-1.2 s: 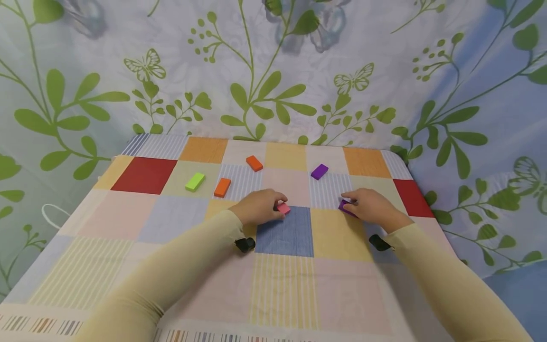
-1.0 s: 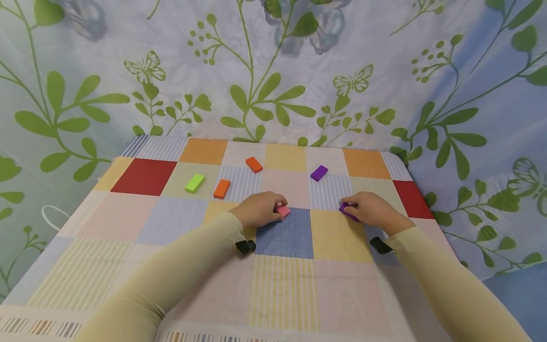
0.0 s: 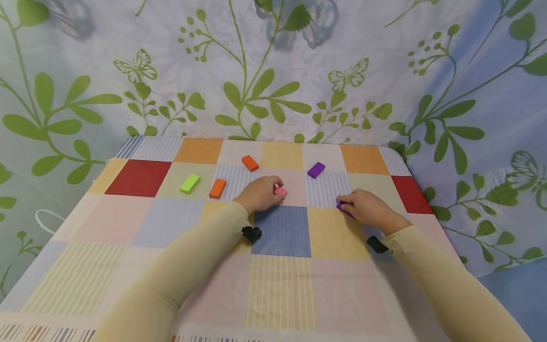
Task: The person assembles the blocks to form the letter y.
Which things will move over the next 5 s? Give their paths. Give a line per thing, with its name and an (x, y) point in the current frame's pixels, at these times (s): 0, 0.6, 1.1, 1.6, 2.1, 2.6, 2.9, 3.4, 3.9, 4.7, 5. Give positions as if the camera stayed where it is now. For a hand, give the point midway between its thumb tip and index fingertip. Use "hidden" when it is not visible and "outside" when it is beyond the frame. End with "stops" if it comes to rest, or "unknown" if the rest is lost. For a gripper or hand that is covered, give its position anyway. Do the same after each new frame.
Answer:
purple rectangular block: (344, 207) (342, 206) (345, 205) (347, 204) (345, 203) (342, 201) (335, 196) (321, 187) (307, 184) (301, 189) (299, 187)
right hand: (345, 203) (344, 204) (347, 206) (351, 206) (351, 205) (347, 201) (340, 195) (326, 186) (311, 183) stops

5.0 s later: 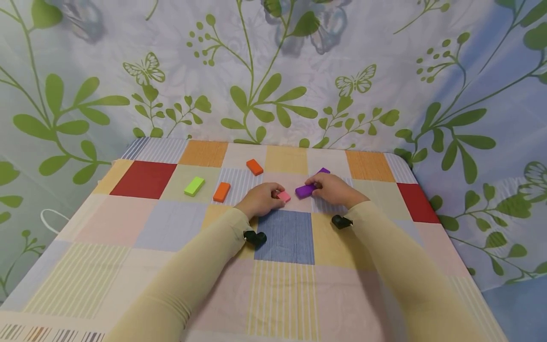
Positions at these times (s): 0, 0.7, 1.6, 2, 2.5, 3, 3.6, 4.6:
right hand: (314, 189) (304, 187) (302, 187) (302, 188) (302, 187) (305, 183) (323, 169) (327, 174)

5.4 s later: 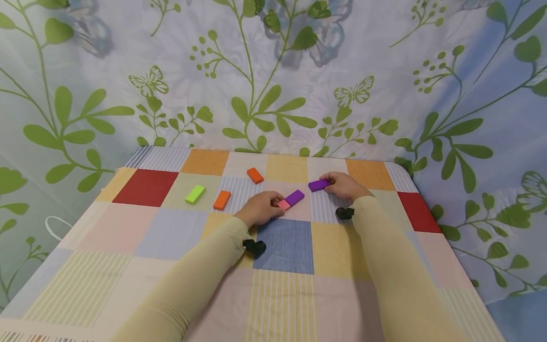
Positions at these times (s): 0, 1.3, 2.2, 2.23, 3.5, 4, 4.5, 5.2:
purple rectangular block: (318, 185) (318, 182) (309, 188) stops
right hand: (327, 185) (328, 181) (319, 185) (319, 185) (316, 185) stops

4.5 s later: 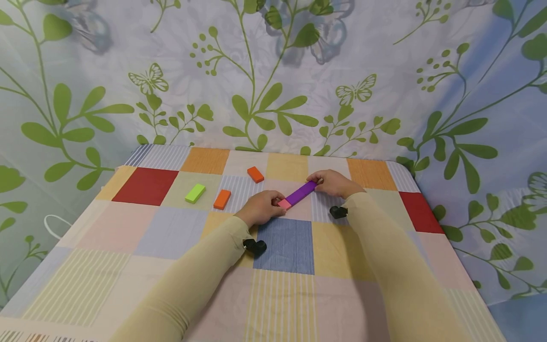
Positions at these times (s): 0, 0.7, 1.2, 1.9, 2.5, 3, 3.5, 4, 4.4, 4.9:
right hand: (316, 185) (315, 186) (315, 186) (315, 186) (314, 186) (314, 186) (305, 195) (297, 203) (294, 208) unknown

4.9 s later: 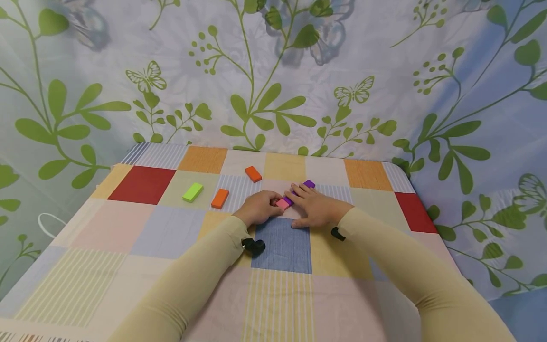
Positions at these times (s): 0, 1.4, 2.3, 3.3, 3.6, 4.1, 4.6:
red rectangular block: hidden (244, 222) (244, 222) (243, 222) (243, 222) (242, 217) (247, 209)
left hand: (287, 207) (269, 186) (247, 220) (244, 222) (244, 222) (245, 218) (249, 210)

